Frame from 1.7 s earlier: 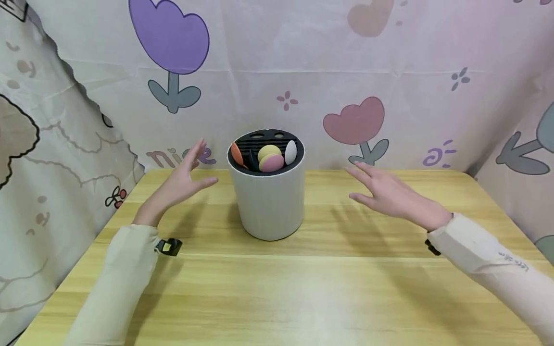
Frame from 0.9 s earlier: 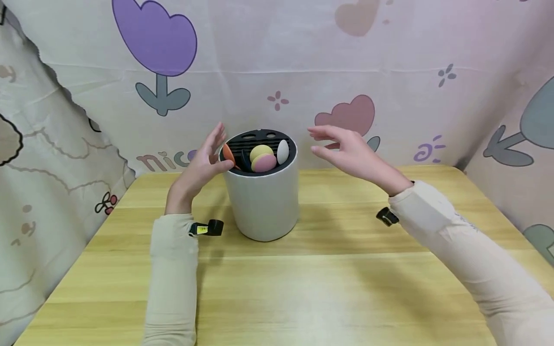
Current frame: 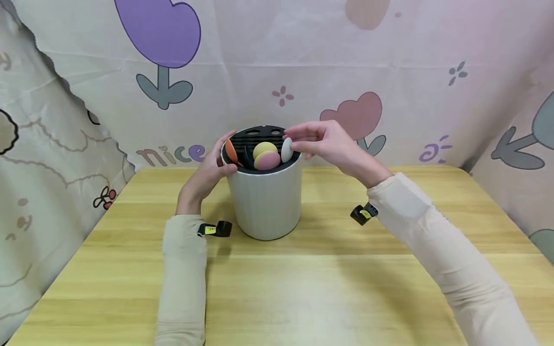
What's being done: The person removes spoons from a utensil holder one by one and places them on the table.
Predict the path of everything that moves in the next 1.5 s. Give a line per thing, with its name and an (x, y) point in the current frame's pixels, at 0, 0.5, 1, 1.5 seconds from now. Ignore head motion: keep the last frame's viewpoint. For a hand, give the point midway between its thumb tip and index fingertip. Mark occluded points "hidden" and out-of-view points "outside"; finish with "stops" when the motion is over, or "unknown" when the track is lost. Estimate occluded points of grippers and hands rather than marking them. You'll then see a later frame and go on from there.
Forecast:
white long-handled spoon: (287, 150) (286, 149) (286, 148) (288, 139)

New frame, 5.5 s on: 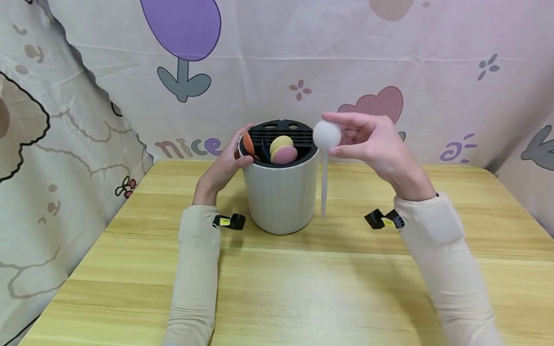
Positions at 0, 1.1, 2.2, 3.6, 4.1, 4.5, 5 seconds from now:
white long-handled spoon: (326, 135) (342, 155) (337, 179) (326, 200) stops
right hand: (322, 135) (336, 154) (332, 181) (323, 199) stops

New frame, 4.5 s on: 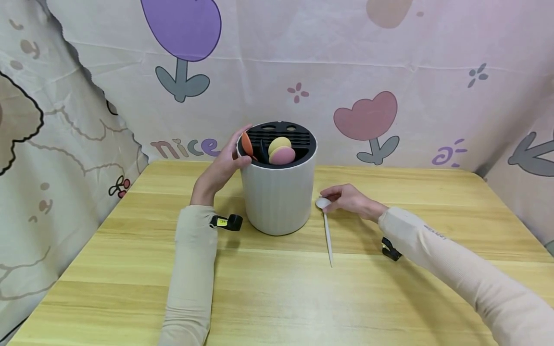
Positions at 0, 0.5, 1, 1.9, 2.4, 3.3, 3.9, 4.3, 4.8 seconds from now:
right hand: (318, 203) (319, 202) (324, 171) (319, 134) (295, 132) (276, 140) (280, 141) (282, 142) (285, 134)

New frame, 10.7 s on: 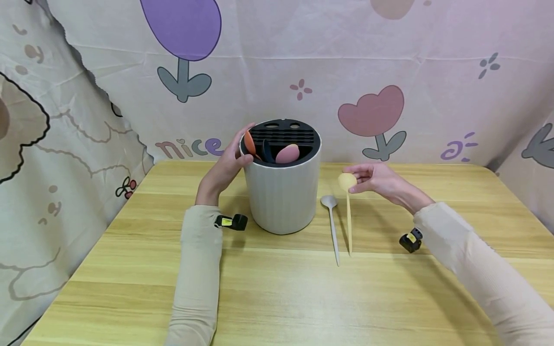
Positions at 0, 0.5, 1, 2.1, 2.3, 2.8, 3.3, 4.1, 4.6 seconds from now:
yellow long-handled spoon: (347, 182) (349, 190) (347, 195) (345, 199) stops
right hand: (344, 182) (347, 191) (346, 195) (344, 199) (343, 197) (344, 197) (345, 198) (342, 179) (336, 162)

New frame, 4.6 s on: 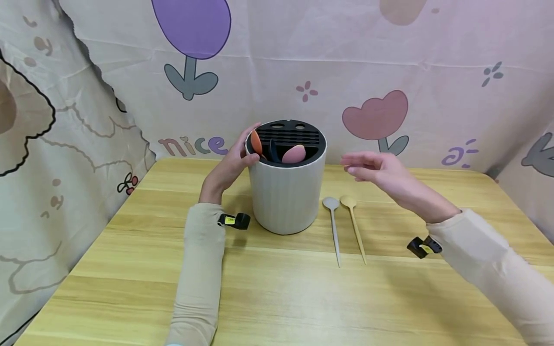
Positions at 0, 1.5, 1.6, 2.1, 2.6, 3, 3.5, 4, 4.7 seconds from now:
yellow long-handled spoon: hidden hidden hidden hidden (301, 147) (301, 143) (304, 144) (303, 130) (308, 102)
right hand: (341, 163) (298, 146) (298, 147) (297, 152) (298, 152) (299, 148) (302, 146) (304, 130) (308, 96)

